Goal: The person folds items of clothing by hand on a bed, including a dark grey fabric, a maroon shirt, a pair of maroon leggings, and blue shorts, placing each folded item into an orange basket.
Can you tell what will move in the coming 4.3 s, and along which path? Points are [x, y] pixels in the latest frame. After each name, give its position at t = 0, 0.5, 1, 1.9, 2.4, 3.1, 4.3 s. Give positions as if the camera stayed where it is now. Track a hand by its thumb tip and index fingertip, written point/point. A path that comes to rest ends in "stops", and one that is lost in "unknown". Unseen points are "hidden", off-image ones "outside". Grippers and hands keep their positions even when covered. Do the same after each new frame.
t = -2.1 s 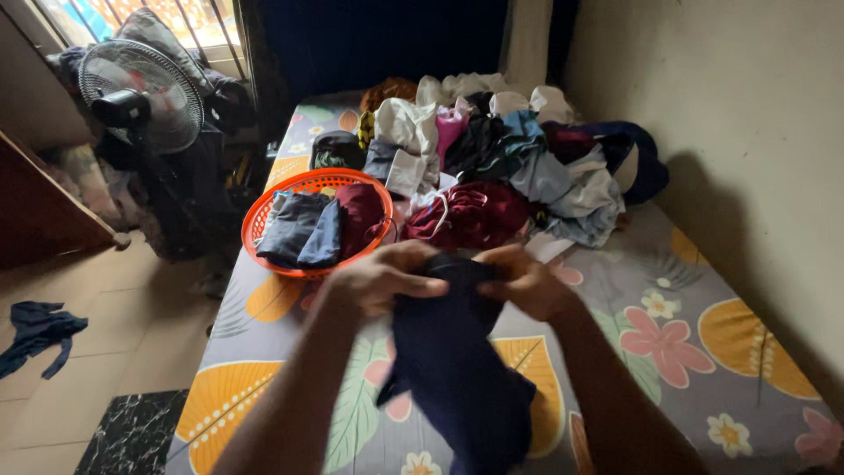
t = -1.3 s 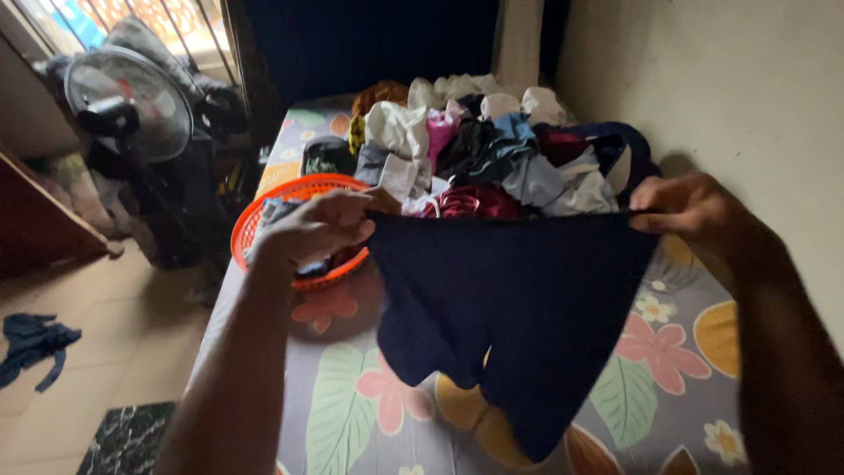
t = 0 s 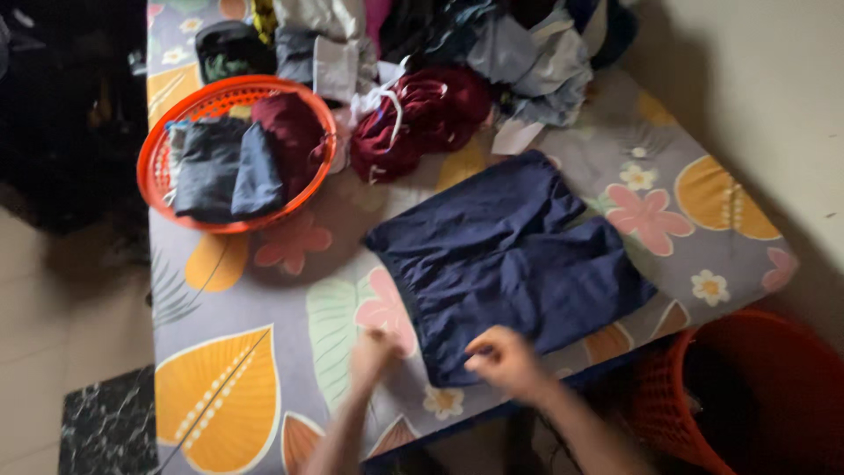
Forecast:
navy blue shorts: [501, 270] [507, 264] [491, 267] [518, 262] [518, 260] [541, 239] [545, 266]
left hand: [395, 328]/[393, 333] [438, 384]/[420, 380] [586, 250]/[582, 243] [539, 154]/[509, 145] [535, 150]/[527, 152] [458, 246]/[426, 229] [427, 346]/[439, 342]
right hand: [473, 363]/[473, 352] [546, 322]/[549, 331] [600, 281]/[614, 274] [563, 198]/[568, 193] [587, 191]/[584, 189] [597, 195]/[604, 170] [700, 199]/[690, 204]

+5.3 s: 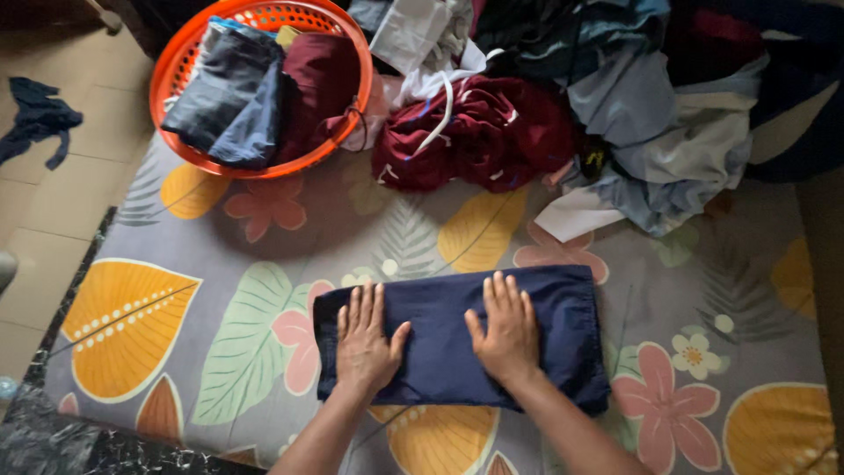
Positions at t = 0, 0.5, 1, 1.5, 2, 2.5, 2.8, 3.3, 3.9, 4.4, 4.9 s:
navy blue shorts: [459, 338] [465, 344] [448, 411] [278, 467] [381, 436] [359, 429] [380, 422] outside [295, 435] [138, 94] [190, 46]
left hand: [399, 320]/[369, 284] [361, 340]/[318, 323] [355, 373]/[360, 357] [196, 382]/[198, 387] [400, 382]/[374, 357] [366, 434]/[315, 399] [352, 412]/[349, 407] [350, 429]/[348, 399] [319, 383]/[337, 372] [157, 130]/[161, 115] [218, 84]/[196, 60]
right hand: [478, 309]/[496, 278] [612, 314]/[662, 312] [336, 432]/[332, 386] outside [472, 417]/[511, 409] [371, 395]/[393, 346] [366, 392]/[381, 344] [421, 391]/[404, 371] [364, 350]/[344, 356] [213, 80]/[221, 71] [227, 97]/[225, 62]

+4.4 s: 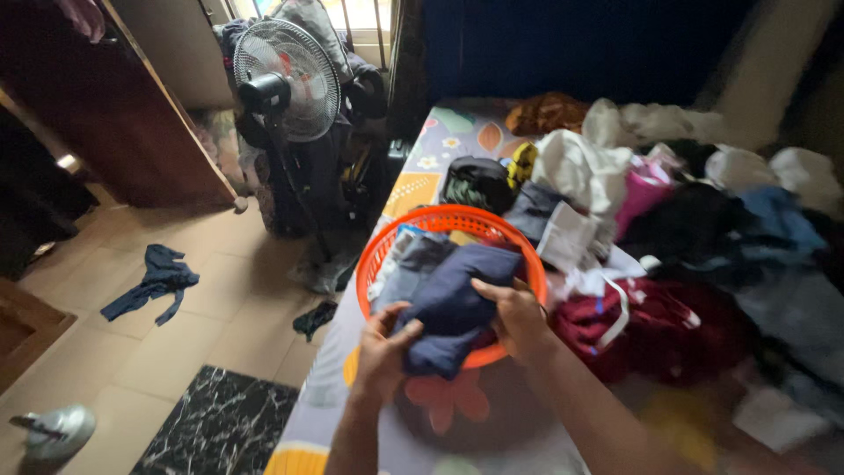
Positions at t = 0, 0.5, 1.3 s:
navy blue shorts: [454, 307] [404, 237] [402, 251]
left hand: [420, 325]/[413, 307] [408, 264]/[391, 243] [445, 280]/[432, 270]
right hand: [477, 283]/[472, 272] [406, 272]/[406, 242] [601, 296]/[617, 288]

